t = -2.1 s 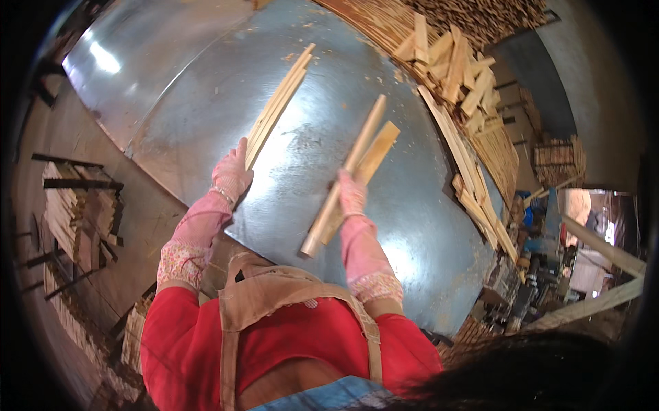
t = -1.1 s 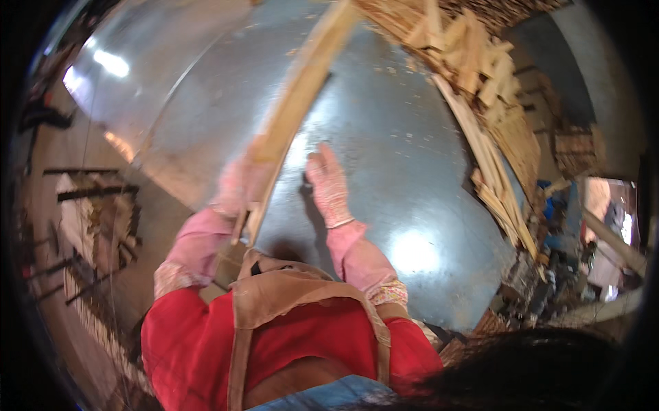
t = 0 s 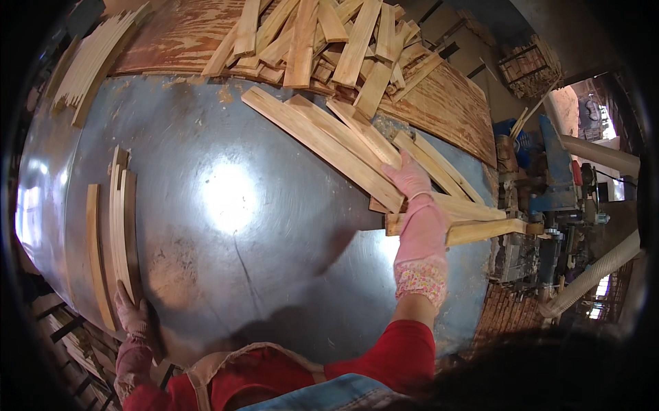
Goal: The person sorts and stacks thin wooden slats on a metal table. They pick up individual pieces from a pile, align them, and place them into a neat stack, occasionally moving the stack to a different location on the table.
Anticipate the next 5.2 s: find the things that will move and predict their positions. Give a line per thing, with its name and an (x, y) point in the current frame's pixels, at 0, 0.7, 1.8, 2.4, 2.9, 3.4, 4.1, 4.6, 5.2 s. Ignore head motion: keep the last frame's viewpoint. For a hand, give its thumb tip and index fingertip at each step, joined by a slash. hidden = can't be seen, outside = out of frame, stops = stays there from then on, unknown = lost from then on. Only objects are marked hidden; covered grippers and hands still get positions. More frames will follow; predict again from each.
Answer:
pale flat wooden slat: (319, 146) (319, 146) (319, 146) (231, 258) (124, 304) (94, 236) (88, 242) hidden hidden
wide wooden slat: (379, 146) (315, 264) (240, 275) (167, 268) (161, 276) stops
knotty wide wooden slat: hidden hidden hidden (356, 223) (356, 223) (282, 192) (231, 249) (218, 260) (230, 229)
long pale wooden slat: hidden hidden hidden hidden (348, 197) (348, 197) (348, 197) (262, 240) (256, 228)
long pale wooden slat: hidden hidden hidden hidden hidden hidden (339, 206) (339, 206) (253, 231)
left hand: (139, 304)/(115, 280) (154, 305)/(131, 282) (224, 330)/(226, 313) (170, 336)/(141, 311) (121, 309)/(111, 287) (99, 281)/(86, 273) (243, 274)/(253, 272) (231, 275)/(262, 284) (242, 274)/(271, 280)
right hand: (382, 169)/(403, 153) (304, 291)/(306, 279) (250, 322)/(263, 300) (237, 309)/(251, 294) (211, 310)/(200, 294) (313, 243)/(338, 212) (338, 226)/(350, 200) (282, 262)/(289, 245) (296, 214)/(305, 199)

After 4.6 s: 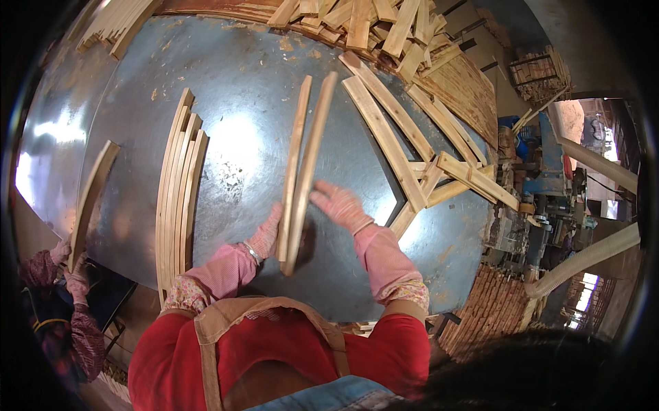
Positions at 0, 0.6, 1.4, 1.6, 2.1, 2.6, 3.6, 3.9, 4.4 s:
knotty wide wooden slat: (293, 170) (302, 148) (293, 166) (293, 177) (252, 234) (237, 231) (183, 244) (187, 242) (216, 222)
long pale wooden slat: (310, 172) (309, 161) (294, 174) (299, 179) (282, 206) (281, 200) (282, 192) (280, 196) (285, 177)
long pale wooden slat: (387, 141) (318, 156) (303, 174) (306, 183) (286, 213) (287, 208) (289, 197) (287, 201) (293, 182)
long pale wooden slat: (391, 105) (391, 105) (306, 176) (310, 181) (300, 200) (300, 199) (299, 196) (296, 201) (300, 186)
light wooden slat: (414, 206) (414, 206) (414, 206) (412, 214) (282, 244) (278, 243) (272, 236) (262, 247) hidden
left hand: (277, 202)/(301, 215) (286, 202)/(307, 214) (274, 202)/(301, 214) (273, 206)/(296, 219) (279, 267)/(278, 243) (258, 244)/(255, 236) (213, 254)/(217, 240) (221, 251)/(218, 239) (232, 236)/(242, 231)
right hand: (322, 195)/(328, 183) (340, 155)/(346, 145) (376, 196)/(394, 189) (394, 228)/(414, 228) (282, 223)/(278, 216) (278, 221)/(283, 212) (270, 223)/(298, 206) (267, 233)/(292, 208) (281, 243)/(251, 245)

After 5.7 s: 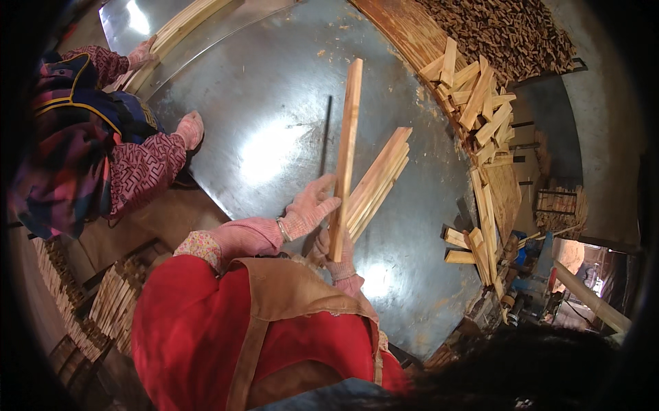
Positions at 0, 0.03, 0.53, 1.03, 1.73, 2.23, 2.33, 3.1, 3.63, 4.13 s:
knotty wide wooden slat: (346, 159) (346, 160) (322, 185) (295, 229) (223, 265) (158, 337) (158, 334) hidden hidden hidden
reddish-edged wooden slat: hidden hidden hidden hidden hidden hidden hidden (468, 232) (486, 227) (461, 236)
left hand: (338, 198)/(332, 183) (335, 195)/(329, 181) (318, 210)/(319, 201) (298, 269)/(294, 253) (226, 283)/(222, 264) (146, 335)/(152, 334) (150, 335)/(156, 334) (217, 252)/(217, 250) (375, 265)/(370, 259) (410, 237)/(403, 236)
right hand: (340, 223)/(324, 219) (340, 225)/(324, 221) (329, 233)/(318, 230) (306, 269)/(300, 261) (259, 295)/(255, 285) (240, 280)/(238, 268) (235, 288)/(232, 275) (292, 281)/(298, 270) (436, 230)/(453, 228) (394, 256)/(398, 245)

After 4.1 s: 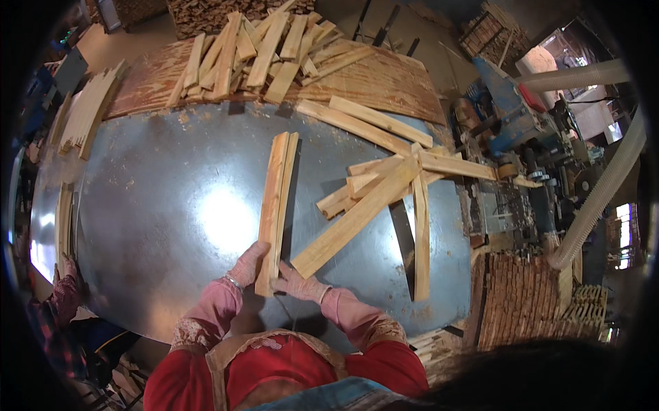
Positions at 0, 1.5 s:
reddish-edged wooden slat: (272, 213) (182, 292)
yellowish wooden slat: (285, 206) (272, 256)
broad tan wooden slat: (356, 216) (264, 259)
left hand: (266, 247)/(274, 246) (214, 296)/(226, 283)
right hand: (280, 273)/(280, 257) (263, 289)/(256, 279)

